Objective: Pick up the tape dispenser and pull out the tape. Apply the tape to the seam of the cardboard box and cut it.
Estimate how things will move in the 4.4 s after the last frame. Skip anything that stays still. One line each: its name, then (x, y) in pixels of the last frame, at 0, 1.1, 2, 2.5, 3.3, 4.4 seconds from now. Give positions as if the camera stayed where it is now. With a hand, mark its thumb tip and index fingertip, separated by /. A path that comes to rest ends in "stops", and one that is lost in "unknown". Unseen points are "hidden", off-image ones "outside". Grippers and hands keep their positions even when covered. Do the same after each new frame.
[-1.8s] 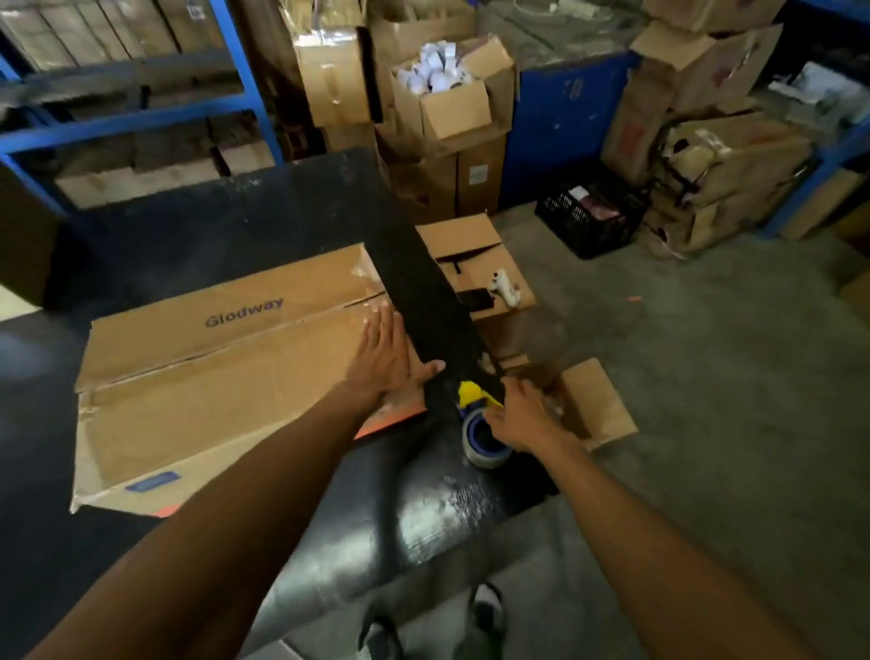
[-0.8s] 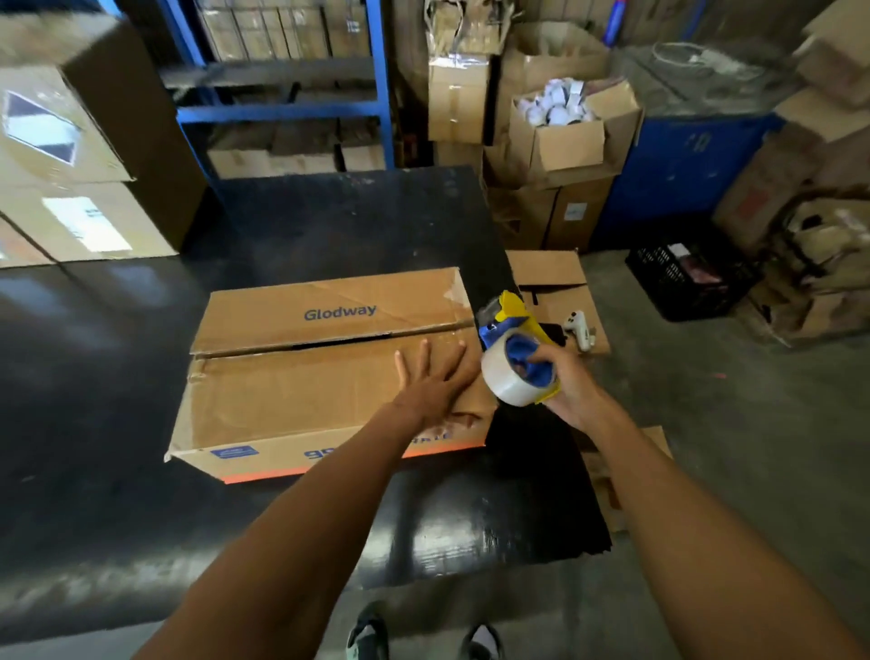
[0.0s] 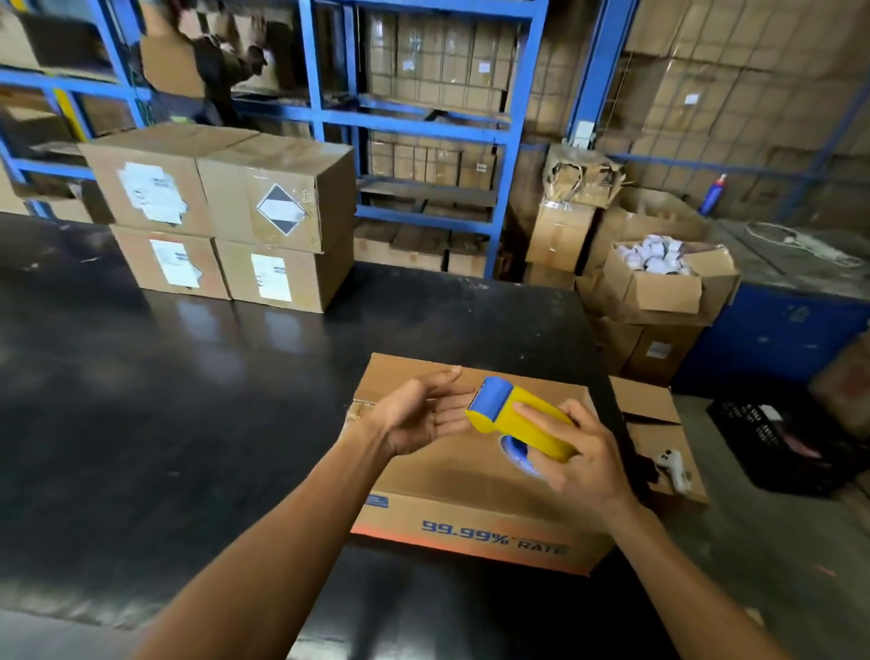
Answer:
yellow and blue tape dispenser: (521, 425) (449, 388) (445, 392) (453, 393) (504, 409) (573, 418)
left hand: (464, 375)/(476, 393) (351, 397)/(339, 389) (372, 401)/(362, 390) (383, 409)/(367, 387) (468, 444)/(445, 422) (547, 458)/(509, 416)
right hand: (532, 442)/(522, 397) (455, 408)/(443, 391) (449, 408)/(437, 394) (462, 407)/(443, 392) (500, 419)/(480, 405) (561, 427)/(535, 410)

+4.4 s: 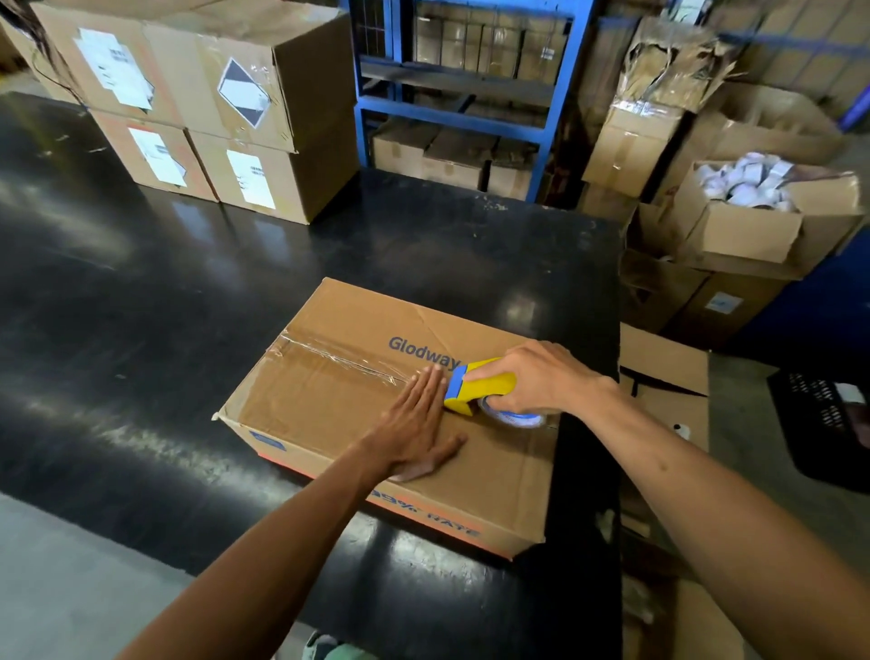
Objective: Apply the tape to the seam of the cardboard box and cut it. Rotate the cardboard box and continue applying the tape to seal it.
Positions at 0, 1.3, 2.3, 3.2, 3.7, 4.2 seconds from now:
yellow and blue tape dispenser: (488, 392) (615, 429) (616, 419) (486, 472) (476, 529) (393, 532)
Glodway cardboard box: (397, 411) (397, 411) (397, 411) (424, 406) (435, 397) (436, 400)
left hand: (466, 430)/(443, 371) (525, 467)/(484, 384) (564, 420)/(515, 374) (402, 522)/(450, 468) (425, 501)/(456, 436) (342, 457)/(372, 474)
right hand: (487, 397)/(464, 371) (621, 438)/(589, 410) (614, 437)/(611, 412) (487, 468)/(496, 425) (472, 532)/(481, 483) (393, 566)/(390, 508)

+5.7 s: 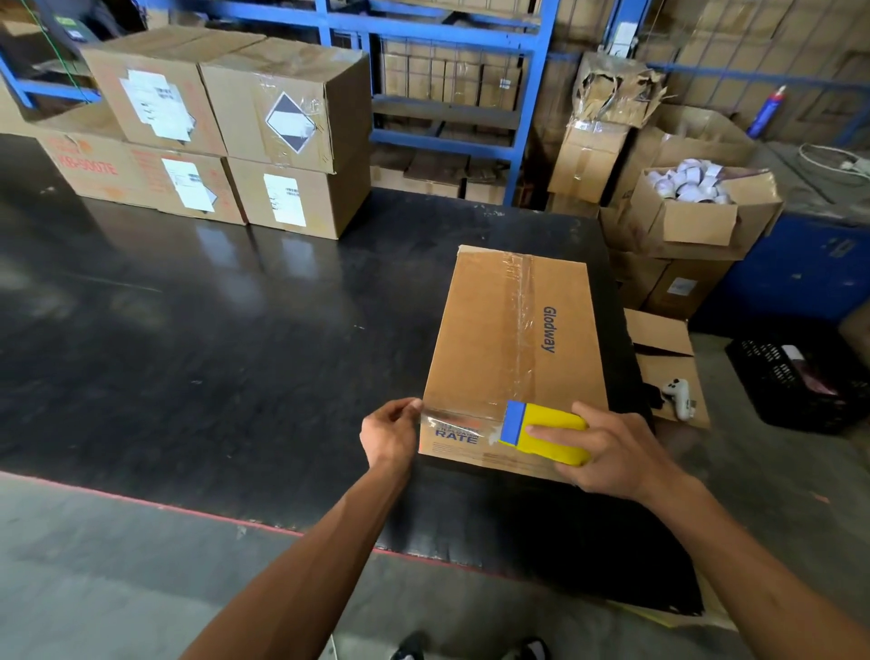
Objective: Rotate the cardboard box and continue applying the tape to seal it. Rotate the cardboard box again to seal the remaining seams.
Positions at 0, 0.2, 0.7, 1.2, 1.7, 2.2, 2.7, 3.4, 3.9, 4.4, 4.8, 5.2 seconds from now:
yellow and blue tape dispenser: (544, 434) (542, 428) (541, 425) (541, 425) (544, 425) (612, 436) (618, 433) (663, 446) (658, 437) (670, 422) (648, 377) (607, 353)
Glodway cardboard box: (517, 361) (517, 361) (517, 361) (517, 361) (517, 361) (517, 361) (517, 361) (517, 361) (517, 361) (517, 361) (491, 358) (475, 353)
left hand: (417, 403)/(419, 404) (419, 400)/(421, 401) (423, 411)/(415, 395) (476, 422)/(496, 387) (473, 425)/(488, 390) (474, 426)/(493, 388) (550, 438)/(561, 402) (553, 437)/(566, 398) (623, 440)/(607, 400) (622, 409)/(572, 365) (526, 435)/(502, 370) (533, 402)/(487, 351)
right hand: (554, 466)/(530, 431) (552, 463)/(529, 429) (550, 462)/(528, 427) (552, 463)/(529, 425) (551, 461)/(530, 424) (627, 464)/(600, 429) (630, 460)/(602, 433) (682, 477)/(651, 447) (676, 485)/(656, 450) (671, 446)/(653, 413) (643, 376)/(645, 352) (607, 350)/(611, 328)

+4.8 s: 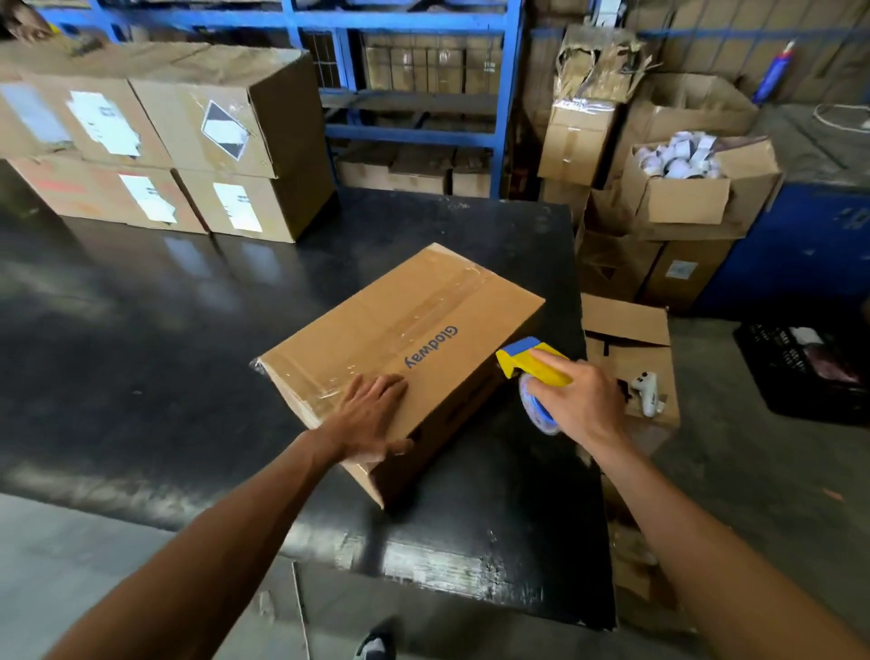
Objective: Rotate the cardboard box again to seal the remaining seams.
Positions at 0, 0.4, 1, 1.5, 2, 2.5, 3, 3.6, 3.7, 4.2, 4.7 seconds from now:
yellow and blue tape dispenser: (537, 378) (489, 354) (473, 359) (497, 373) (517, 378) (508, 378) (501, 379) (433, 403) (429, 399) (418, 398) (427, 425)
Glodway cardboard box: (400, 361) (389, 355) (367, 360) (352, 362) (355, 362) (444, 363) (443, 355) stops
left hand: (417, 441)/(403, 373) (430, 406)/(394, 353) (437, 421)/(425, 344) (367, 438)/(399, 377) (473, 424)/(433, 359) (457, 457)/(462, 376) (444, 436)/(458, 382) (375, 324)/(413, 376) (373, 331)/(400, 371) (361, 375)/(371, 368) (331, 391)/(336, 388)
right hand: (529, 378)/(538, 351) (486, 352)/(498, 327) (468, 351)/(490, 327) (494, 363)/(512, 338) (514, 368)/(532, 344) (504, 366)/(523, 344) (500, 371)/(516, 346) (441, 435)/(426, 384) (438, 430)/(423, 381) (418, 419)/(419, 374) (430, 463)/(413, 421)

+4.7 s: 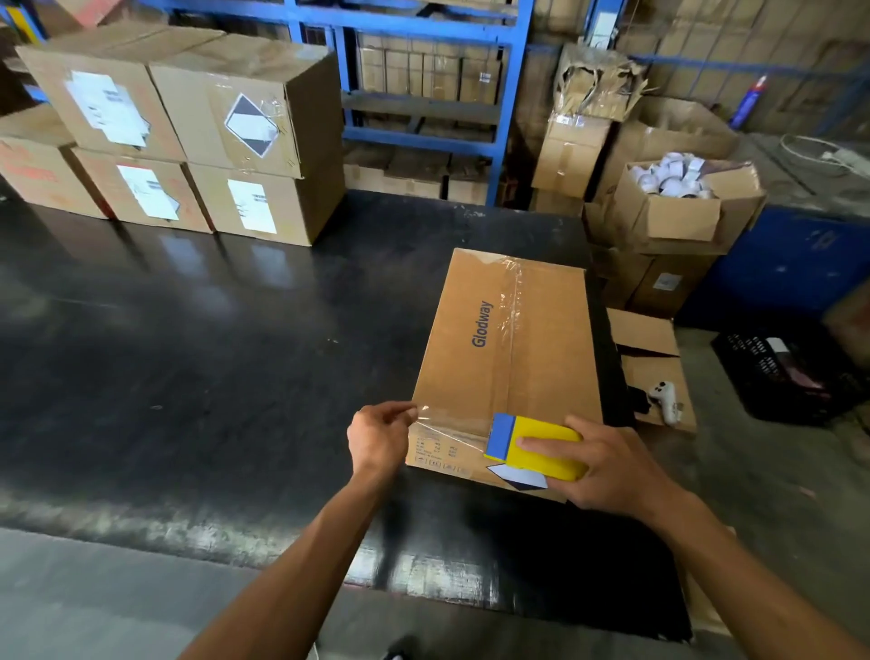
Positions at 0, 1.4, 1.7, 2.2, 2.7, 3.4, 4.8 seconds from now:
yellow and blue tape dispenser: (536, 446) (507, 442) (553, 452) (597, 453) (617, 451) (704, 463) (676, 484)
left hand: (413, 410)/(417, 407) (447, 435)/(461, 399) (447, 436)/(461, 400) (503, 444)/(526, 407) (523, 450)/(537, 410) (589, 460)/(599, 416) (591, 456)/(594, 416)
right hand: (544, 486)/(520, 442) (529, 493)/(504, 449) (571, 488)/(547, 453) (607, 491)/(580, 458) (611, 488)/(584, 459) (682, 499)/(648, 459) (644, 531)/(628, 497)

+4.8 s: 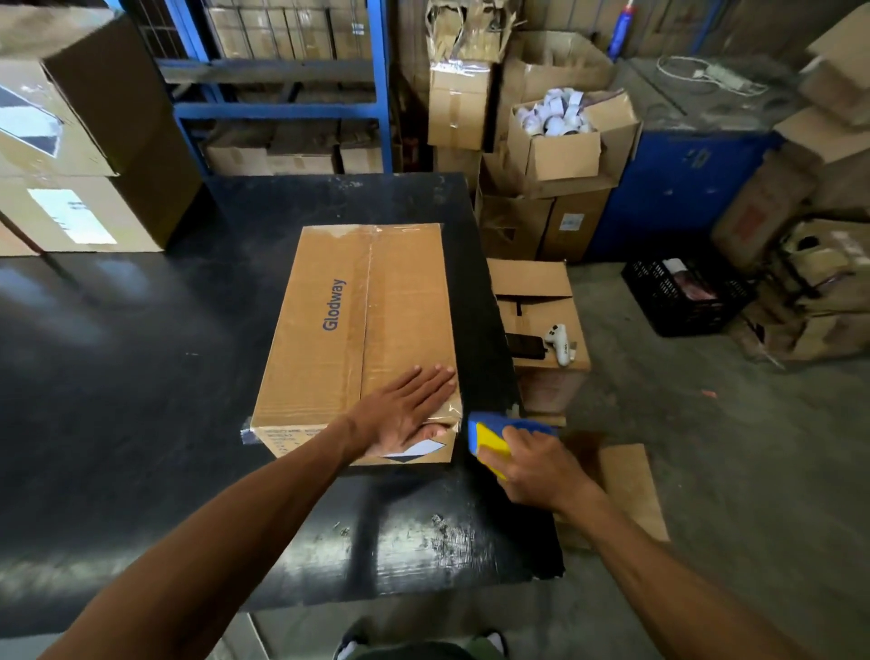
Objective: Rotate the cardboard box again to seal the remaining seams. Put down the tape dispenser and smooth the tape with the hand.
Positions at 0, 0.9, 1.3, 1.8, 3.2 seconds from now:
yellow and blue tape dispenser: (503, 441) (488, 454) (486, 456) (468, 441) (468, 441)
Glodway cardboard box: (362, 340) (362, 340) (362, 340) (338, 347) (330, 343)
left hand: (441, 425)/(447, 382) (474, 404)/(440, 346) (472, 401)/(440, 351) (433, 422)/(375, 371) (281, 362)/(278, 324)
right hand: (506, 484)/(487, 455) (504, 445)/(509, 438) (505, 445)/(516, 447) (398, 327)/(398, 302) (354, 347)/(389, 317)

